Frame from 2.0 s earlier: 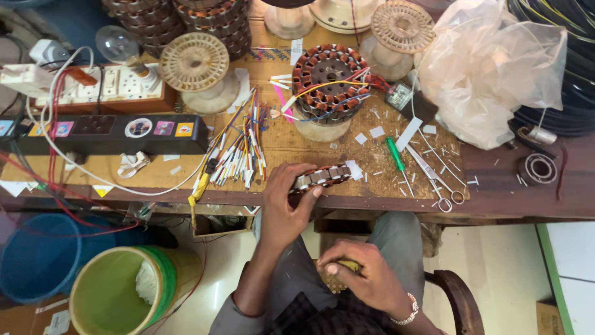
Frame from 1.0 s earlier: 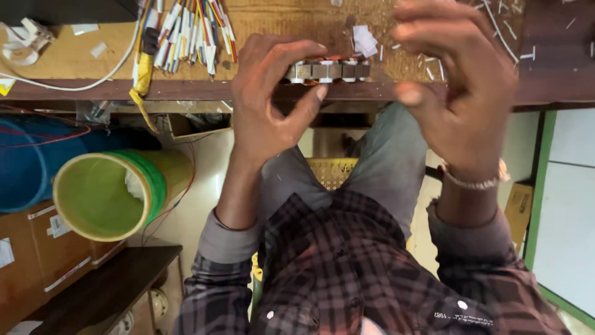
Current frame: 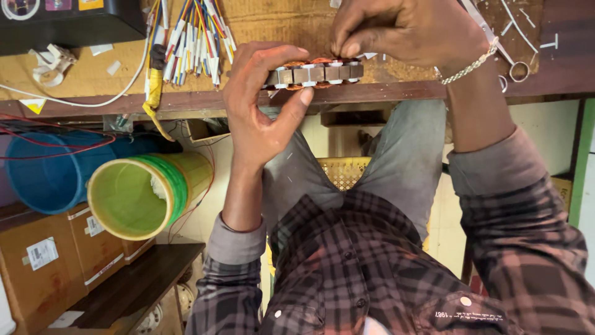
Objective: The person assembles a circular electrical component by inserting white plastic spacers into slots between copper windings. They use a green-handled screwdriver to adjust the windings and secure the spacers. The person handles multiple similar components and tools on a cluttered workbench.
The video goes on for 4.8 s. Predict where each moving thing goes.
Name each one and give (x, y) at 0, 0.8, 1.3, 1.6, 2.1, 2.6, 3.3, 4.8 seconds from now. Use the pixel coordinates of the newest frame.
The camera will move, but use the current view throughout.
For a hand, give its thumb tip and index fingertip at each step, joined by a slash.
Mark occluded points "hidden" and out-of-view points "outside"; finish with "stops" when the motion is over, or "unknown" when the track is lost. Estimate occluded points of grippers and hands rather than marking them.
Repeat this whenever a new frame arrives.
copper-wound circular stator: (311, 73) (288, 59) (298, 63) (300, 62) (297, 61) (297, 63) (295, 63) (308, 61)
left hand: (310, 89)/(298, 61) (323, 86)/(277, 36) (362, 121)/(300, 40) (365, 120)/(303, 38) (367, 120)/(304, 36) (362, 116)/(304, 39) (346, 92)/(302, 31) (356, 88)/(258, 11)
right hand: (346, 48)/(343, 47) (326, 45)/(332, 40) (331, 72)/(340, 66) (325, 81)/(332, 65) (323, 72)/(336, 69) (375, 52)/(371, 53) (338, 80)/(338, 58) (356, 65)/(355, 70)

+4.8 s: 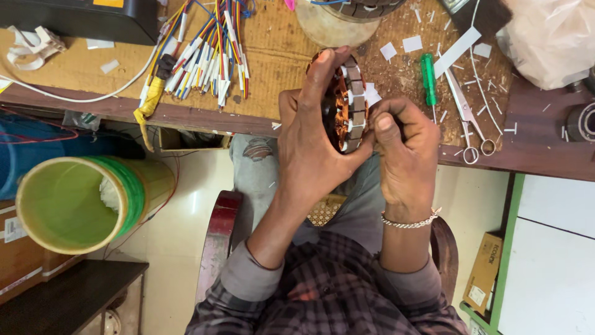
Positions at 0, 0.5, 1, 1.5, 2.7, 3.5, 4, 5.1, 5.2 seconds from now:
copper-wound circular stator: (342, 102) (311, 109) (277, 121) (307, 113) (318, 99) (342, 89) (334, 111) hidden hidden
left hand: (378, 135)/(319, 52) (347, 134)/(265, 84) (267, 130)/(210, 110) (297, 184)/(252, 142) (316, 170)/(330, 91) (339, 142)/(355, 124) (328, 139)/(332, 125) (347, 152)/(350, 144) (348, 148)/(348, 142)
right hand: (385, 115)/(377, 118) (534, 100)/(516, 105) (342, 154)/(320, 150) (343, 110)/(373, 82) (412, 136)/(410, 144) (401, 144)/(403, 147) (378, 142)/(374, 135) (368, 145)/(375, 144) (370, 145)/(375, 142)

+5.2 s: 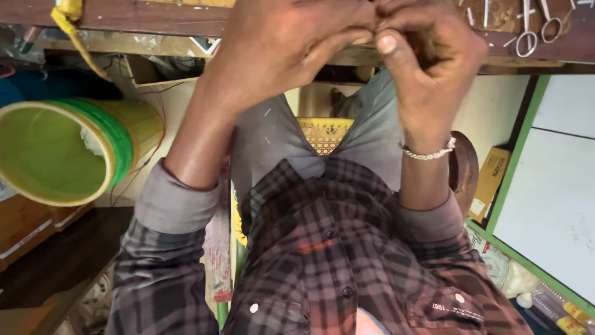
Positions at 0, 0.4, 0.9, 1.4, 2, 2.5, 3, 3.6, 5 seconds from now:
left hand: (353, 38)/(354, 26) (329, 21)/(338, 1) (323, 10)/outside (348, 39)/(347, 26) (348, 41)/(340, 30) (342, 44)/outside (347, 38)/(357, 14) (352, 31)/(358, 14) (344, 37)/(348, 29)
right hand: (385, 33)/(391, 30) (363, 40)/(373, 29) (386, 54)/(391, 62) (429, 44)/(421, 48) (425, 47)/(411, 57) (405, 54)/(392, 63) (394, 57)/(385, 68) (393, 42)/(382, 51) (396, 59)/(383, 63)

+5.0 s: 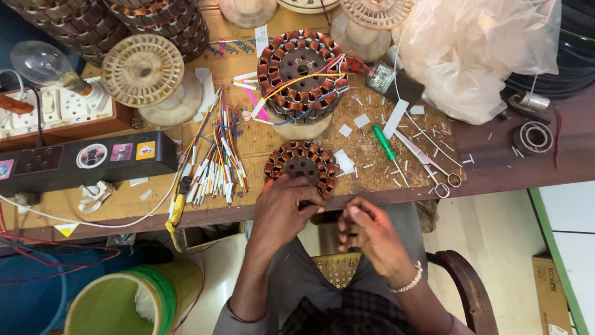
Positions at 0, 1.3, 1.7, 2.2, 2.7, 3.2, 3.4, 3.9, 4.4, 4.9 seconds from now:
left hand: (317, 209)/(318, 205) (315, 207)/(314, 203) (317, 204)/(318, 200) (314, 208)/(316, 202) (315, 207)/(318, 198) (314, 206)/(316, 196) (314, 206)/(316, 197) (314, 206)/(317, 196) stops
right hand: (352, 210)/(347, 214) (328, 246)/(328, 225) (331, 225)/(340, 188) (324, 212)/(316, 192) (330, 212)/(332, 175) (309, 230)/(311, 230) (324, 208)/(319, 184) (326, 223)/(315, 202) (338, 226)/(342, 216) (332, 225)/(336, 218)

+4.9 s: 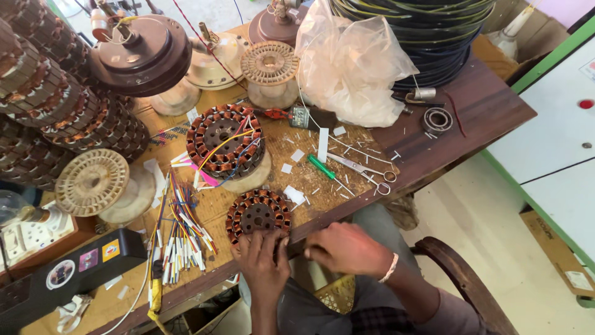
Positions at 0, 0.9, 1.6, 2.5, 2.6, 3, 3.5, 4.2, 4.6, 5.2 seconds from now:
copper-wound circular stator: (258, 220) (258, 220) (259, 219) (260, 228) (265, 226) (270, 224) stops
left hand: (284, 241)/(281, 233) (281, 240)/(278, 231) (283, 240)/(279, 233) (296, 250)/(264, 226) (305, 252)/(267, 222) (296, 255)/(253, 212) (279, 233)/(272, 217) (288, 216)/(287, 208) (273, 225)/(273, 220) (300, 233)/(294, 226)
right hand: (305, 254)/(308, 247) (315, 228)/(311, 220) (292, 241)/(292, 230) (425, 225)/(418, 223) (409, 234)/(401, 231) (397, 264)/(386, 254) (399, 267)/(386, 256) (342, 232)/(336, 227) (308, 216)/(307, 219) (320, 195)/(317, 200)

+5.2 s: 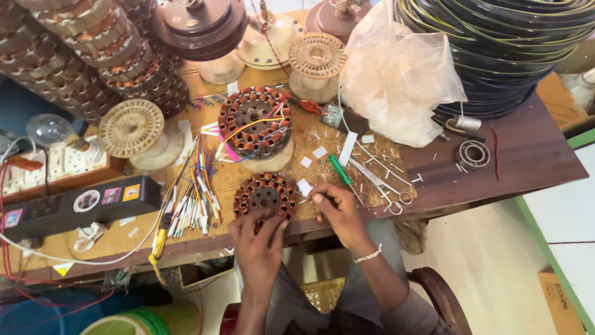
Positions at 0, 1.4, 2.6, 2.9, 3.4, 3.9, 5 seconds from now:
left hand: (282, 225)/(277, 217) (261, 232)/(260, 225) (268, 236)/(269, 242) (270, 237)/(272, 243) (272, 235)/(274, 240) (286, 223)/(283, 218) (300, 204)/(270, 197)
right hand: (314, 196)/(310, 199) (284, 229)/(284, 222) (283, 243)/(284, 233) (286, 243)/(288, 235) (292, 235)/(296, 232) (326, 203)/(327, 210) (290, 201)/(293, 194)

